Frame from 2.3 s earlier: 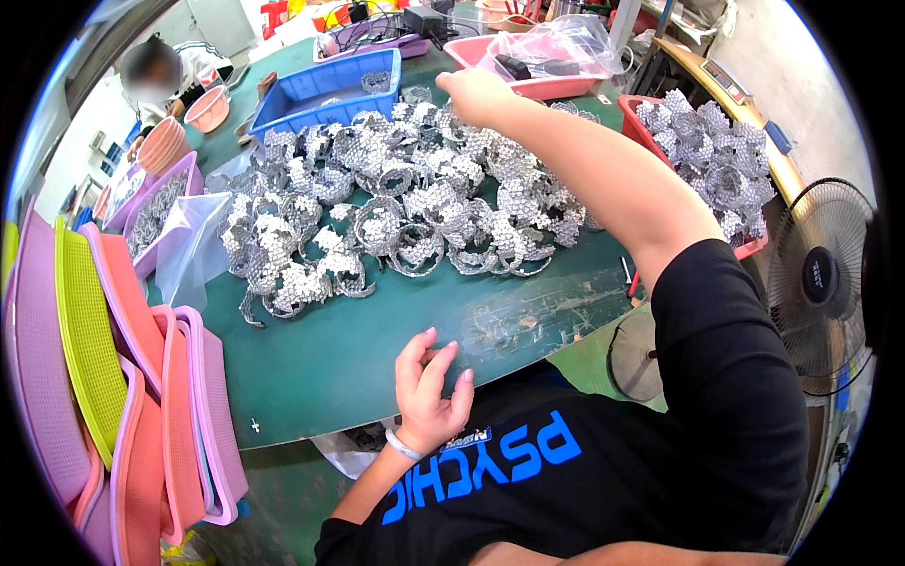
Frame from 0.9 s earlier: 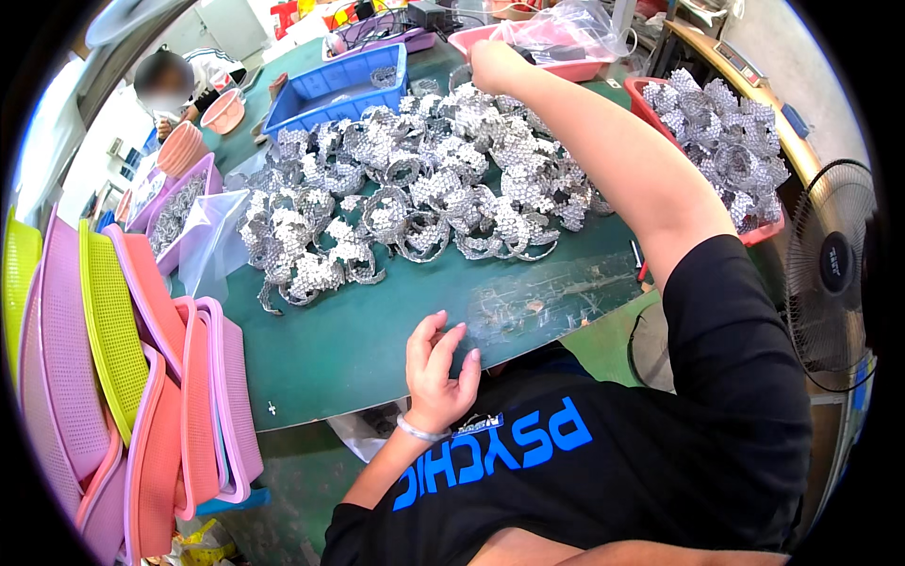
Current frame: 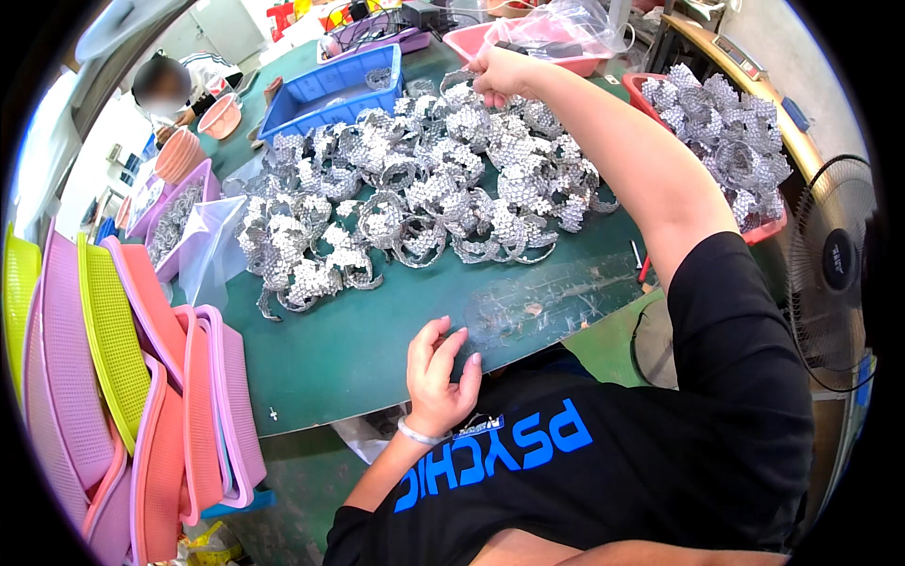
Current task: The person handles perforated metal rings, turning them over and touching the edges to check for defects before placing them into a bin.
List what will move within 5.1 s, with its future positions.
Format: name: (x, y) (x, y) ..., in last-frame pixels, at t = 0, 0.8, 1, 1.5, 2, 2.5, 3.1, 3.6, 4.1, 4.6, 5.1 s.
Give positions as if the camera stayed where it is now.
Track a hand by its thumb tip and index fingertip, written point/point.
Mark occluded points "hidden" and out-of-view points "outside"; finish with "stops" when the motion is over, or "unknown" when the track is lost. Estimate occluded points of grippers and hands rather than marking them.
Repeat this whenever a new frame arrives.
perforated silver metal ring: (460, 86) (464, 89) (463, 95) (473, 79) (440, 254) (418, 276) (416, 278) (413, 278) (407, 289) (403, 296) (401, 300)
left hand: (472, 355)/(463, 332) (473, 355)/(467, 331) (472, 355)/(465, 331) (468, 352)/(462, 328) (397, 280)/(435, 261) (371, 295)/(399, 288) (377, 297)/(400, 291) (385, 302)/(402, 290) (408, 312)/(412, 298) stops
right hand: (476, 88)/(461, 71) (470, 85)/(455, 69) (474, 88)/(476, 86) (478, 72)/(468, 67) (436, 234)/(418, 230) (475, 265)/(455, 253) (489, 281)/(463, 251) (485, 284)/(460, 254) (465, 291)/(444, 245) (458, 299)/(437, 248) (454, 301)/(432, 253)

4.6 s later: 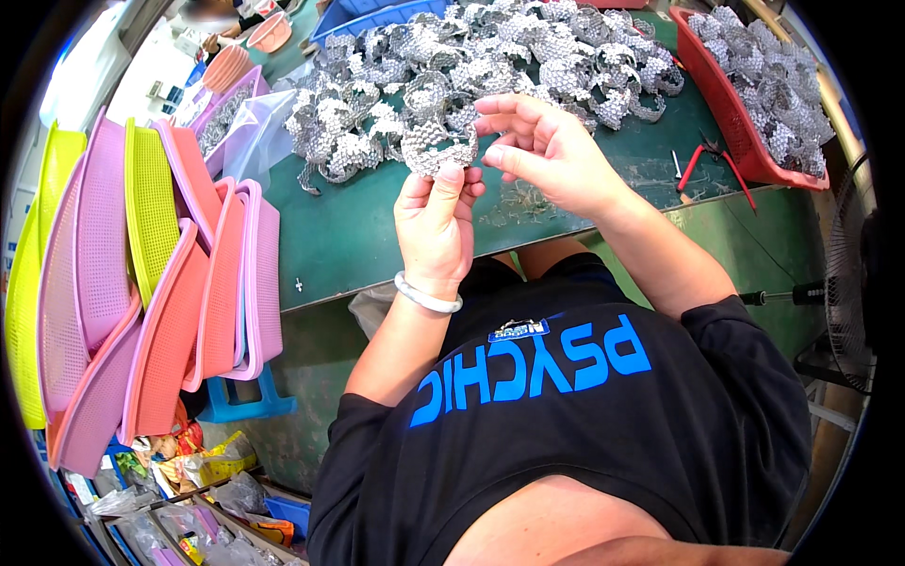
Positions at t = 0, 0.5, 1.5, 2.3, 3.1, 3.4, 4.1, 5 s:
perforated silver metal ring: (438, 147) (436, 150) (444, 157) (456, 161) (451, 160) (449, 161) (462, 163) (481, 144)
left hand: (449, 167)/(451, 156) (444, 167)/(448, 157) (478, 175)/(471, 164) (468, 201)/(470, 181) (447, 187)/(450, 174) (463, 187)/(461, 176) (487, 191)/(482, 180) (482, 189)/(442, 144)
right hand: (491, 152)/(475, 107) (487, 154)/(470, 111) (469, 171)/(463, 109) (481, 171)/(466, 110) (497, 166)/(468, 111) (492, 169)/(473, 108) (489, 182)/(469, 108) (505, 143)/(485, 92)

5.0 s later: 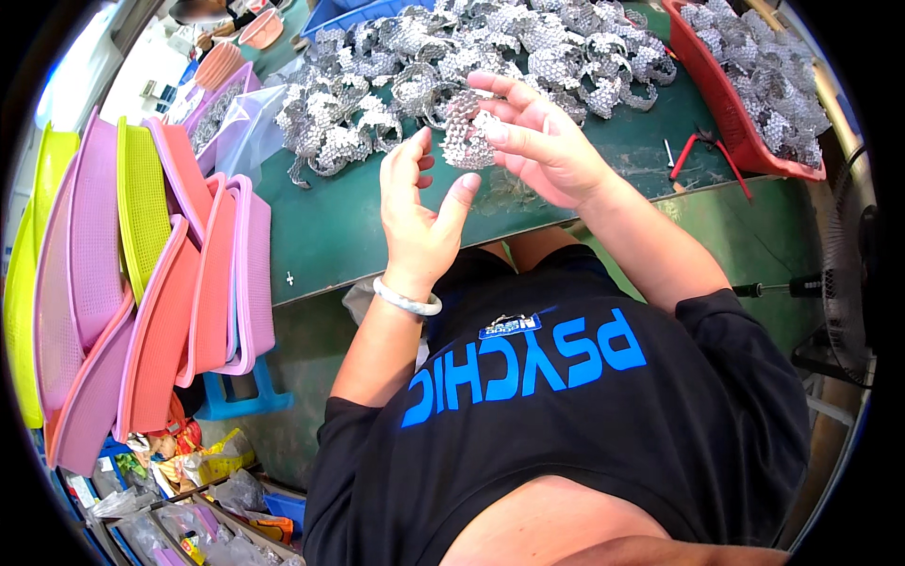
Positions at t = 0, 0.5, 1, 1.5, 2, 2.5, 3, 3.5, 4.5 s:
perforated silver metal ring: (468, 133) (466, 127) (452, 127) (450, 127) (450, 130) (456, 130) (455, 139) (454, 139) (448, 146)
left hand: (470, 178)/(429, 134) (478, 162)/(448, 121) (474, 148)/(427, 121) (474, 146)/(411, 117) (482, 150)/(408, 123) (480, 165)/(414, 127) (439, 154)/(431, 122) (436, 152)/(435, 123) (436, 157)/(428, 127)
right hand: (491, 131)/(472, 82) (498, 111)/(473, 88) (500, 114)/(492, 84) (476, 147)/(489, 83) (461, 163)/(477, 85) (467, 155)/(476, 88) (476, 155)/(471, 86) (477, 154)/(467, 87) (501, 133)/(464, 90)

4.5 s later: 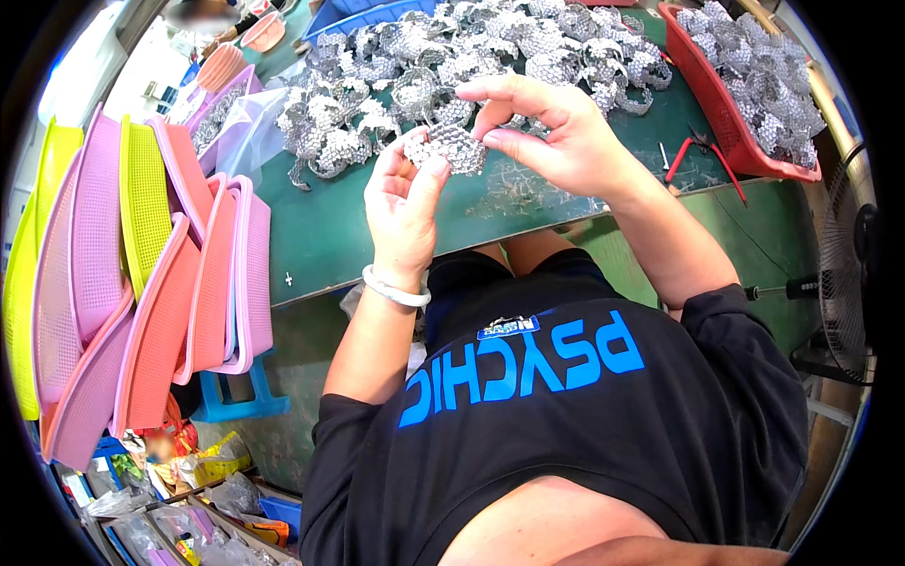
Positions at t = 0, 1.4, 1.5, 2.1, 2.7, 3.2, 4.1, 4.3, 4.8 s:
left hand: (434, 159)/(427, 130) (470, 182)/(410, 128) (471, 181)/(409, 128) (470, 179)/(406, 128) (472, 178)/(408, 131) (463, 172)/(403, 130) (450, 175)/(397, 126) (451, 177)/(395, 123) (466, 182)/(418, 125)
right hand: (498, 136)/(461, 94) (503, 144)/(460, 99) (503, 144)/(461, 98) (503, 141)/(465, 92) (497, 138)/(461, 91) (492, 136)/(461, 90) (481, 147)/(463, 93) (481, 159)/(460, 90) (481, 175)/(466, 89)

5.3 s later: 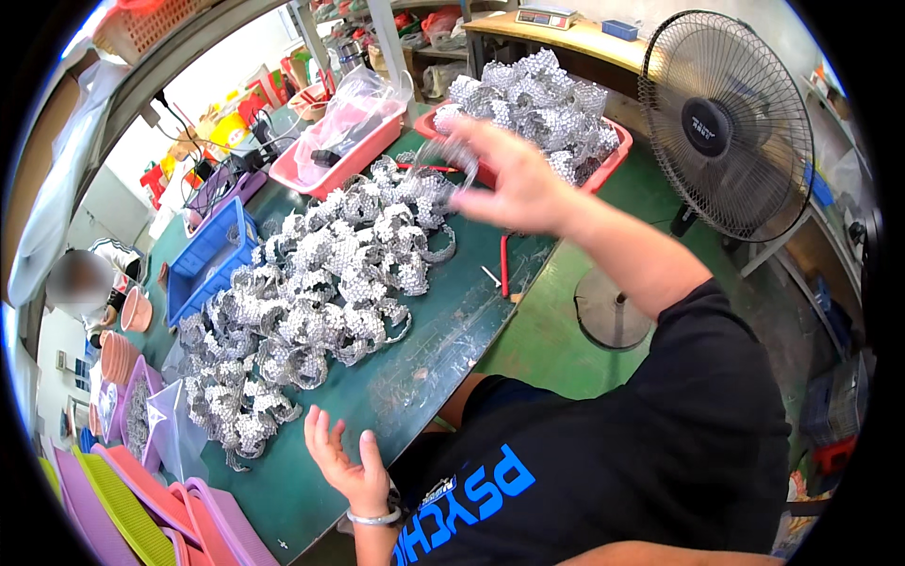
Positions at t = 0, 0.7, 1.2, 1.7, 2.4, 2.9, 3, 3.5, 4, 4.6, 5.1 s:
perforated silver metal ring: (444, 170) (583, 86) hidden hidden hidden hidden hidden hidden hidden hidden hidden
perforated silver metal ring: hidden hidden hidden (307, 250) (311, 205) (313, 208) (312, 191) (305, 183) (319, 339) (328, 376) (318, 380)
left hand: (362, 435)/(322, 413) (358, 442)/(328, 424) (364, 438)/(337, 421) (366, 440)/(340, 424) (368, 439)/(346, 424) (369, 437)/(349, 424) (368, 437)/(348, 423) (370, 435)/(349, 422) (330, 420)/(274, 395) (346, 407)/(297, 380) (313, 409)/(301, 392)
right hand: (460, 194)/(446, 121) (579, 98)/(584, 72) (475, 90)/(459, 62) (311, 257)/(300, 237) (315, 213)/(315, 193) (312, 206)/(321, 187) (316, 204)/(325, 185) (314, 184)/(322, 184) (320, 306)/(313, 329) (327, 339)/(334, 375) (327, 336)/(344, 378)

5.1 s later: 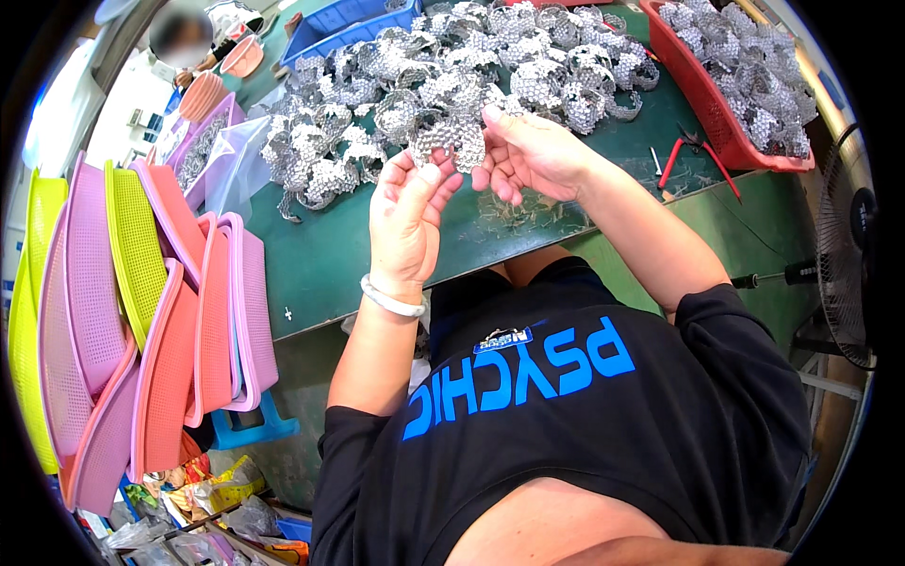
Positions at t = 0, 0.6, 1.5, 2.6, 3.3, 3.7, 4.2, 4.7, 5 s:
perforated silver metal ring: (448, 144) (441, 152) (441, 146) (416, 149) (414, 150) (412, 150) (414, 149) (416, 153) (421, 164)
left hand: (428, 169)/(420, 149) (394, 165)/(439, 146) (438, 195)/(405, 159) (428, 181)/(384, 151) (427, 180)/(385, 151) (437, 182)/(376, 150) (440, 185)/(373, 147) (441, 187)/(372, 150) (432, 191)/(396, 172)
right hand: (487, 105)/(475, 159) (471, 160)/(446, 124) (453, 167)/(448, 97) (461, 181)/(453, 99) (463, 185)/(452, 104) (463, 184)/(451, 107) (467, 182)/(453, 103) (468, 182)/(448, 106) (466, 181)/(446, 110)

